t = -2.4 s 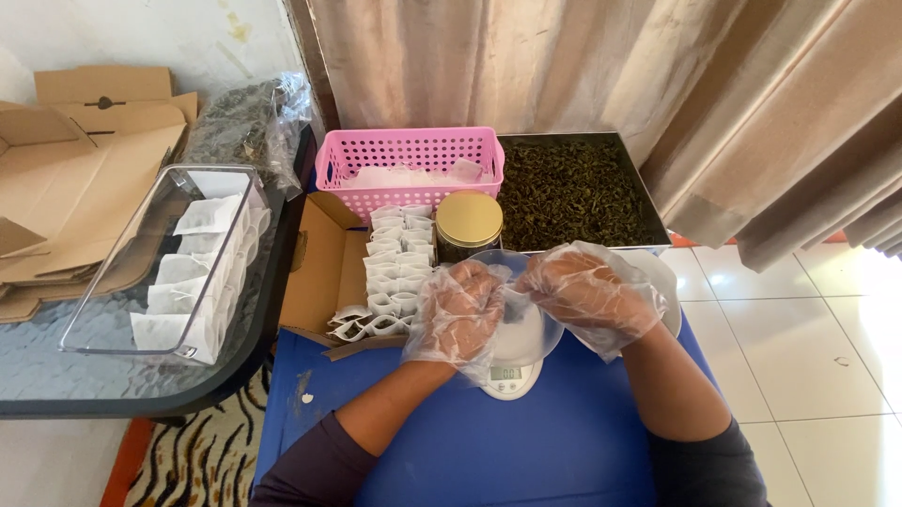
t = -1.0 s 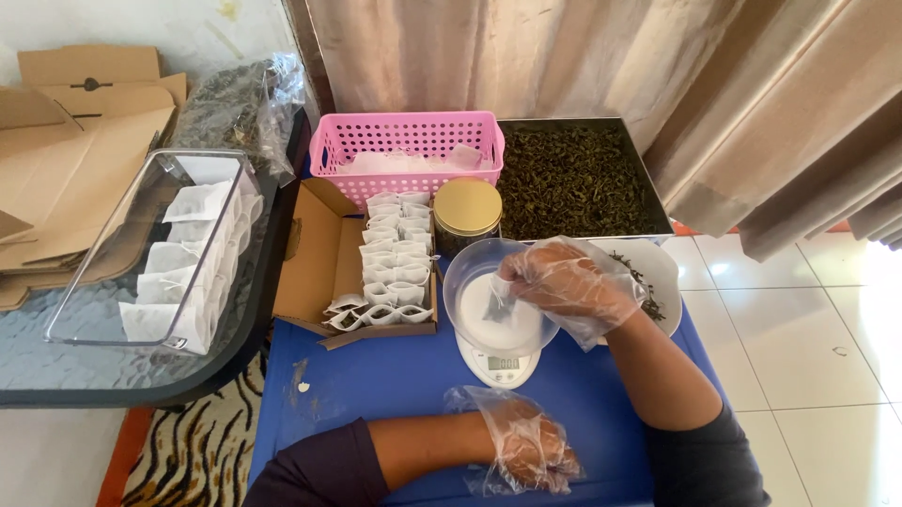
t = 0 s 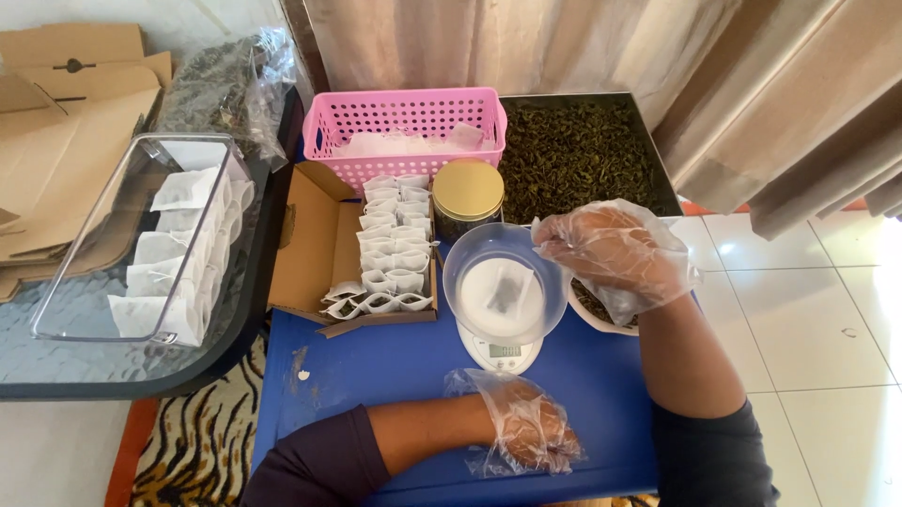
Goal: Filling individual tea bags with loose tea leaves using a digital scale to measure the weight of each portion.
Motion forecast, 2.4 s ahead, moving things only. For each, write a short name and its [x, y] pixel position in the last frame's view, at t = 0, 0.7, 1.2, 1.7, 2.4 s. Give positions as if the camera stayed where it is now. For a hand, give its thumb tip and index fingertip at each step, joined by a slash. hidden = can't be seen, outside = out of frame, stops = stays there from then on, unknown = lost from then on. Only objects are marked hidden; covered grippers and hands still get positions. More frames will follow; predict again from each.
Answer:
left hand: [562, 448]/[559, 451] [559, 399]/[584, 418] [554, 460]/[567, 450] [548, 450]/[553, 442] [553, 454]/[558, 447]
right hand: [584, 224]/[547, 233] [545, 254]/[548, 252] [559, 236]/[547, 245] [549, 233]/[517, 236] [504, 283]/[487, 247]

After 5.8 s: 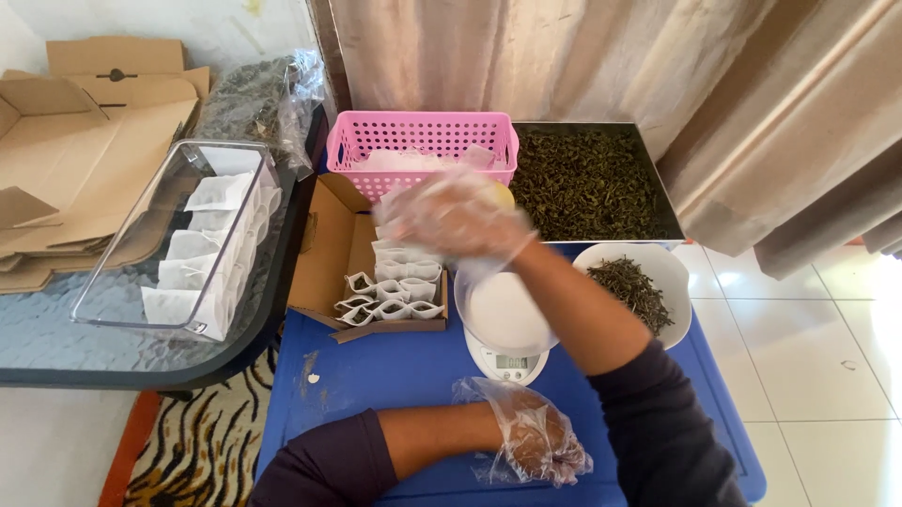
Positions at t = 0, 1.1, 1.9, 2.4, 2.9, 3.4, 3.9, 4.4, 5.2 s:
white paper tea bag: hidden hidden [468, 129] [481, 195] [488, 198] [512, 238] [505, 232] [507, 241] [501, 241]
left hand: [566, 476]/[573, 472] [567, 451]/[557, 460] [565, 475]/[567, 473] [562, 471]/[560, 478] [563, 421]/[585, 426] [513, 248]/[508, 221] [498, 229]/[498, 223] [483, 223]/[489, 222] [492, 232]/[495, 228]
right hand: [392, 222]/[387, 220] [467, 192]/[460, 171] [478, 139]/[471, 123] [493, 199]/[463, 179] [507, 197]/[494, 197] [531, 235]/[513, 231] [524, 225]/[509, 218] [523, 215]/[515, 213] [520, 235]/[527, 254]

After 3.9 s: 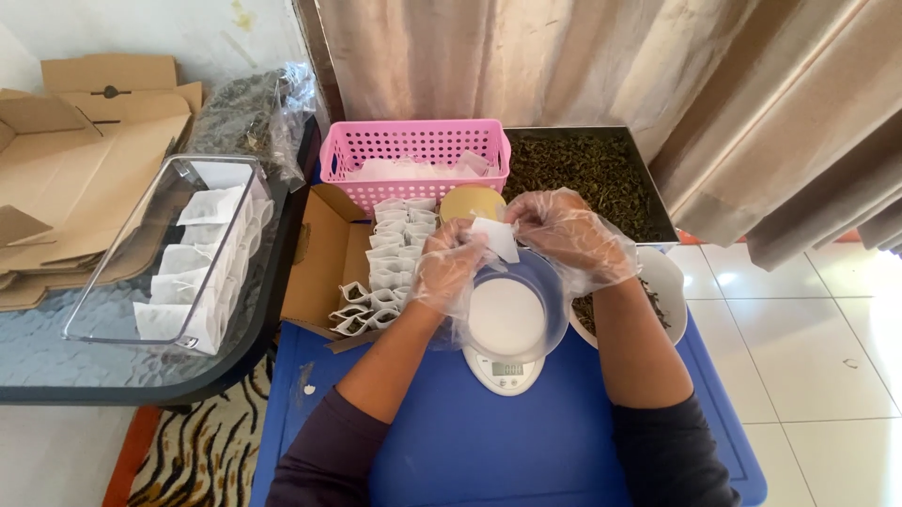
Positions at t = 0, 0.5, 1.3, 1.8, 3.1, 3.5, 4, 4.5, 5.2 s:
white paper tea bag: [495, 239] [497, 248] [490, 249] [491, 243] [502, 251] [509, 261] stops
left hand: [488, 237]/[489, 230] [474, 231]/[480, 229] [482, 240]/[486, 236] [474, 234]/[475, 212] [476, 237]/[475, 240] [482, 251]/[480, 253] [482, 256]/[480, 257] [482, 258]/[483, 259] [485, 259]/[487, 259]
right hand: [513, 233]/[498, 226] [512, 223]/[504, 221] [508, 243]/[515, 262] [506, 249]/[511, 263] [625, 192]/[625, 207] [579, 197]/[593, 195] [585, 198]/[588, 190] [572, 192]/[571, 183] [534, 253]/[529, 249]

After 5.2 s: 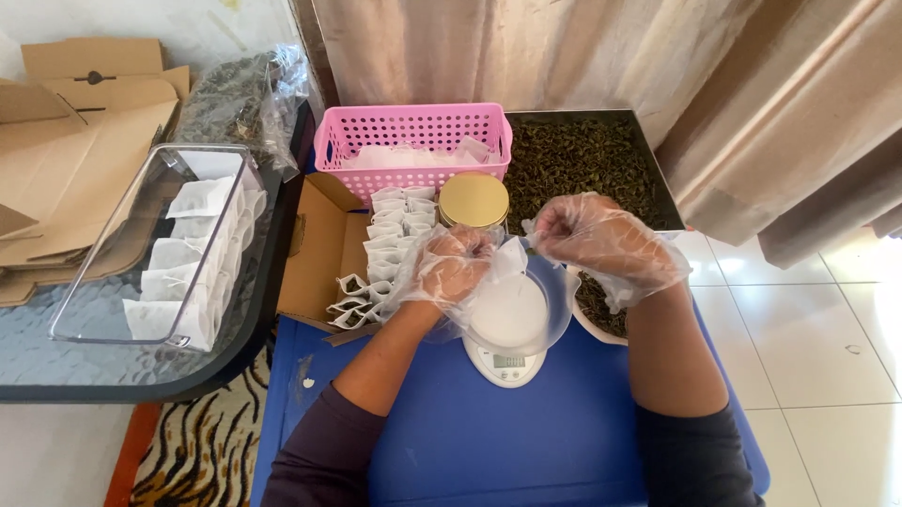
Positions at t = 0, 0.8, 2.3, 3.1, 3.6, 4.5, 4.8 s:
white paper tea bag: [509, 258] [508, 257] [500, 251] [498, 250] [495, 243] [503, 248] [506, 249]
right hand: [538, 247]/[533, 242] [529, 263]/[513, 255] [520, 239]/[517, 240] [601, 255]/[601, 241] [556, 248]/[571, 249] [526, 193]/[540, 191] [554, 197]/[553, 191]

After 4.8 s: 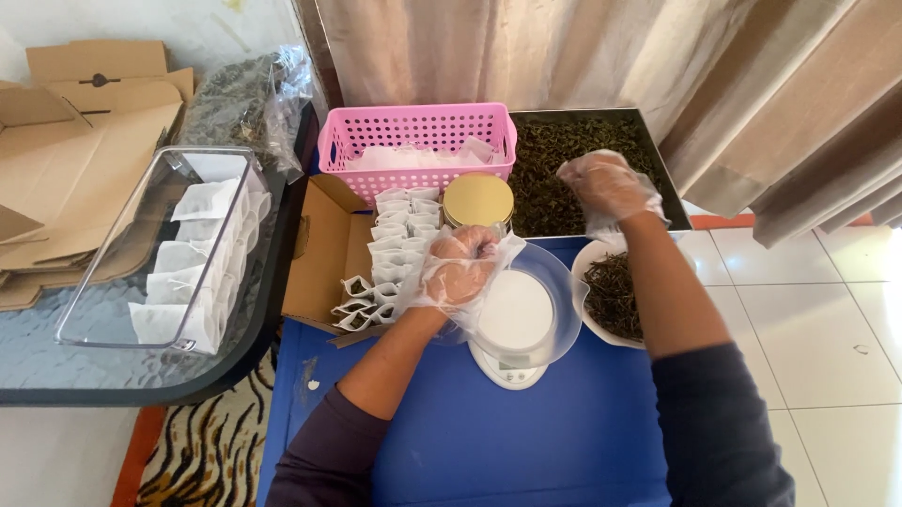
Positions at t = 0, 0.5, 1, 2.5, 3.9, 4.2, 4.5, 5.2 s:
white paper tea bag: [509, 251] [513, 254] [509, 261] [507, 262] [506, 272] [504, 272] [508, 258] [512, 253]
left hand: [490, 251]/[496, 249] [495, 256]/[501, 251] [500, 259]/[506, 254] [497, 255]/[505, 250] [501, 260]/[507, 258] [493, 255]/[503, 257] [504, 250]/[501, 232] [492, 250]/[501, 242]
right hand: [558, 199]/[557, 192] [541, 236]/[531, 231] [527, 243]/[516, 239] [519, 260]/[522, 260] [537, 277]/[540, 269] [514, 283]/[523, 269] [518, 254]/[530, 263] [585, 205]/[582, 202]

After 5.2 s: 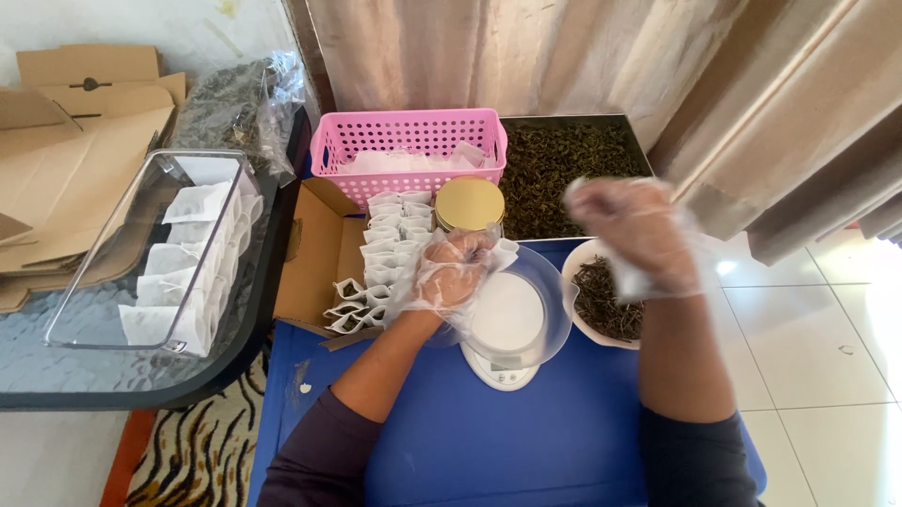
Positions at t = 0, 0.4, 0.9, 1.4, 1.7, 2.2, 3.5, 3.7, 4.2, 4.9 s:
left hand: [484, 252]/[492, 244] [492, 262]/[498, 259] [500, 268]/[501, 266] [499, 267]/[499, 266] [497, 266]/[497, 267] [497, 270]/[498, 270] [494, 266]/[497, 262] [495, 260]/[497, 259] [492, 265]/[495, 262] [495, 268]/[494, 270]
right hand: [573, 207]/[571, 204] [592, 191]/[592, 183] [582, 195]/[578, 184] [551, 205]/[549, 188] [547, 193]/[556, 185] [532, 181]/[533, 179] [525, 246]/[521, 247] [528, 242]/[519, 244] [525, 263]/[513, 262] [609, 201]/[610, 192]

